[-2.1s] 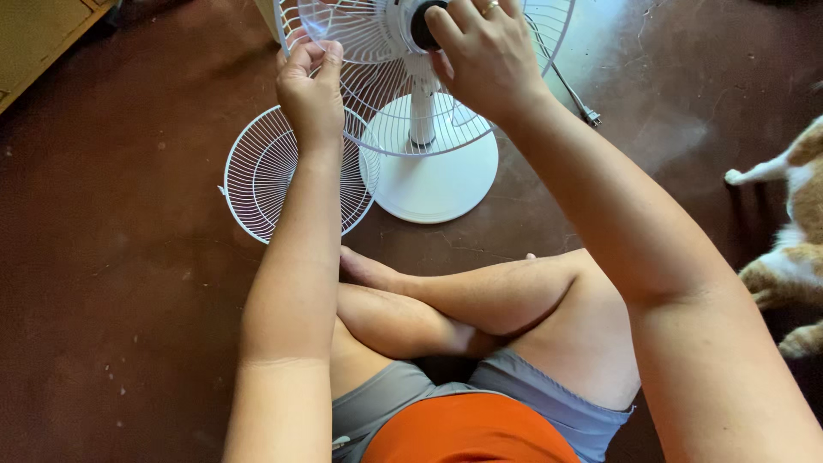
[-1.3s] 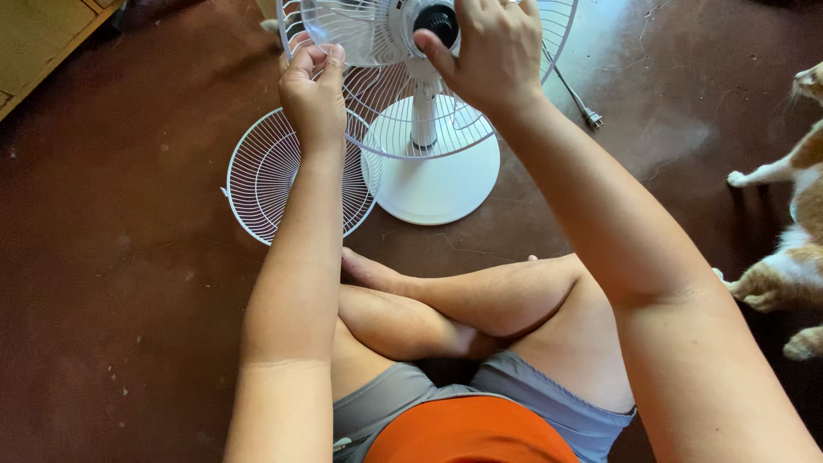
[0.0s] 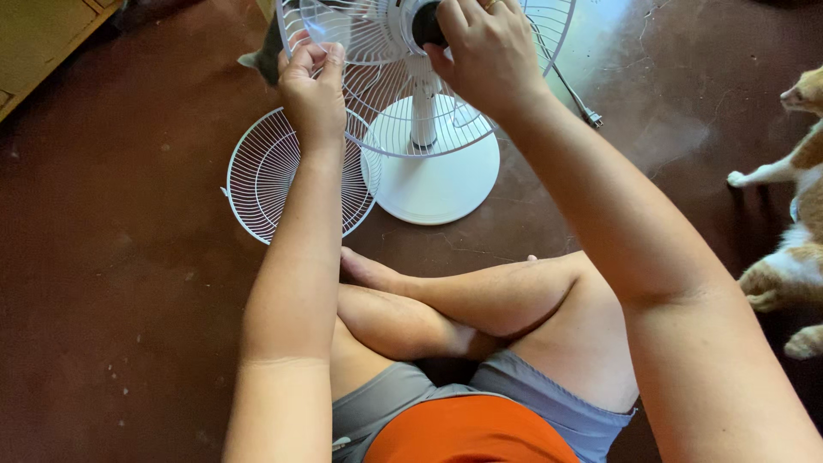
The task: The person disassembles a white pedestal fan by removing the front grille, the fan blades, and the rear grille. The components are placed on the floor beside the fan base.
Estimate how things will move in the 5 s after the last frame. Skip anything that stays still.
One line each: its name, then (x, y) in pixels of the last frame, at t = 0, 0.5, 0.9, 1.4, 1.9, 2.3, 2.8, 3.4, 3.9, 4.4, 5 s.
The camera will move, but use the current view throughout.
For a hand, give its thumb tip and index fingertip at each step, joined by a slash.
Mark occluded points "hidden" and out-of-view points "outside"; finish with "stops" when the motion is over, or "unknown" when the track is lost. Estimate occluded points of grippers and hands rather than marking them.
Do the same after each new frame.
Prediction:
right hand: (438, 42)/(451, 18) (421, 12)/(458, 27) (450, 46)/(443, 26) (426, 16)/(457, 35) (439, 48)/(442, 25) (426, 5)/(451, 37) (445, 44)/(438, 27) (434, 21)/(459, 13) (433, 37)/(450, 11) (419, 32)/(460, 41) (444, 47)/(444, 20)

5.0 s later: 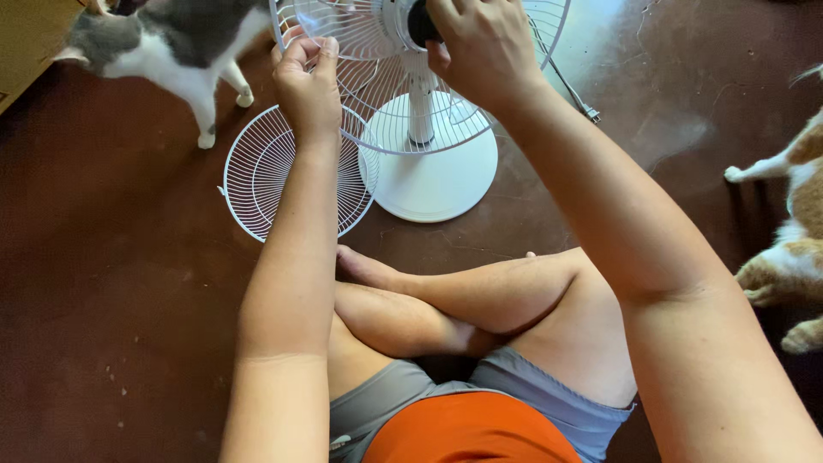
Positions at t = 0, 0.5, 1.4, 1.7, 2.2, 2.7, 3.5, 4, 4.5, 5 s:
right hand: (441, 40)/(440, 13) (429, 53)/outside (428, 43)/(450, 4) (442, 43)/(431, 28) (418, 40)/(444, 3) (441, 41)/(424, 25) (442, 34)/(426, 17) (425, 36)/(439, 4) unknown

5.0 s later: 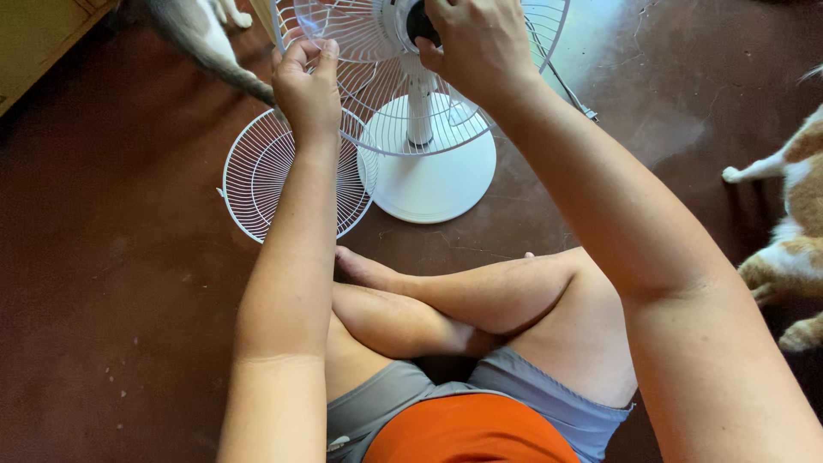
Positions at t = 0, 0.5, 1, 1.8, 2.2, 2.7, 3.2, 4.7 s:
white wire front grille: (298, 176) (298, 176) (298, 176) (300, 180) (302, 185) (311, 208) (334, 233) (431, 190)
left hand: (333, 44)/(332, 55) (331, 47)/(325, 48) (332, 159)/(325, 166) (349, 232)/(346, 228) (335, 238)/(335, 235) (296, 248)/(302, 246) (298, 221)/(303, 231) (349, 148)/(350, 166)
right hand: (430, 39)/(440, 15) (445, 58)/(471, 46) (491, 160)/(505, 161) (469, 201)/(475, 201) (467, 201)/(472, 203) (463, 203)/(468, 203) (467, 199)/(471, 198) (584, 133)/(585, 117)

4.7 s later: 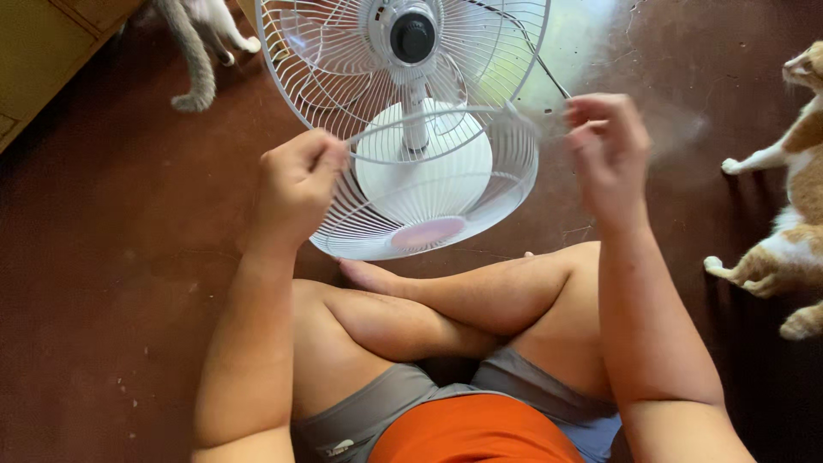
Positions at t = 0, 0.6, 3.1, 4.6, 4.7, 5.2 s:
white wire front grille: (422, 184) (421, 185) (415, 61) (412, 55) stops
left hand: (340, 144)/(342, 163) (378, 117)/(371, 93) (282, 77)/(255, 56) (287, 81)/(257, 71) (287, 80)/(256, 71) (307, 78)/(259, 79)
right hand: (574, 122)/(575, 106) (529, 141)/(523, 162) unknown

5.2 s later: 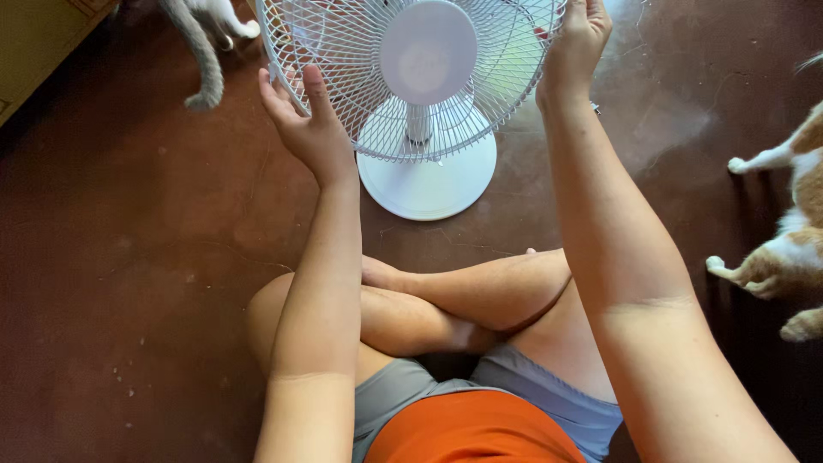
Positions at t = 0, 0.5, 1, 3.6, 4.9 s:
left hand: (313, 73)/(263, 72) (312, 72)/(275, 65) (306, 72)/(274, 64) (396, 147)/(428, 162) (209, 95)/(219, 74)

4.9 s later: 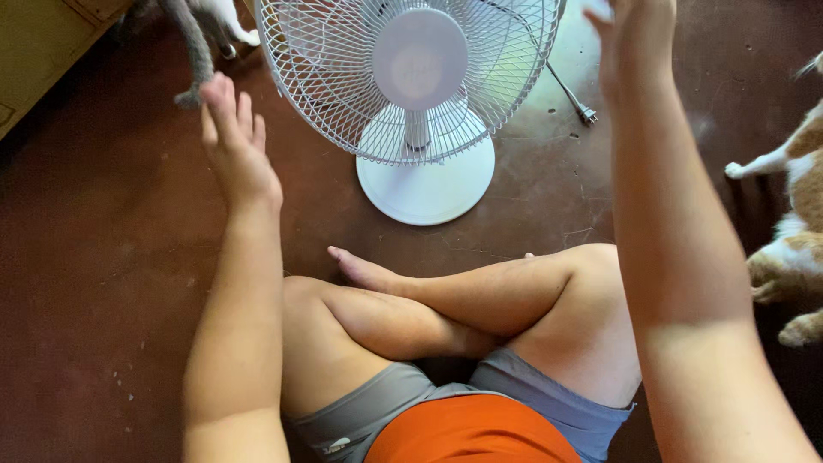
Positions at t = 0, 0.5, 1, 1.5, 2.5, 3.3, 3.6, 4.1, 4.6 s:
left hand: (204, 97)/(216, 76) (244, 183)/(264, 170) (246, 105)/(249, 89) (311, 82)/(280, 49) (279, 99)/(265, 52) (268, 92)/(264, 76) (272, 108)/(259, 79) (441, 168)/(422, 165) (442, 153)/(440, 167)

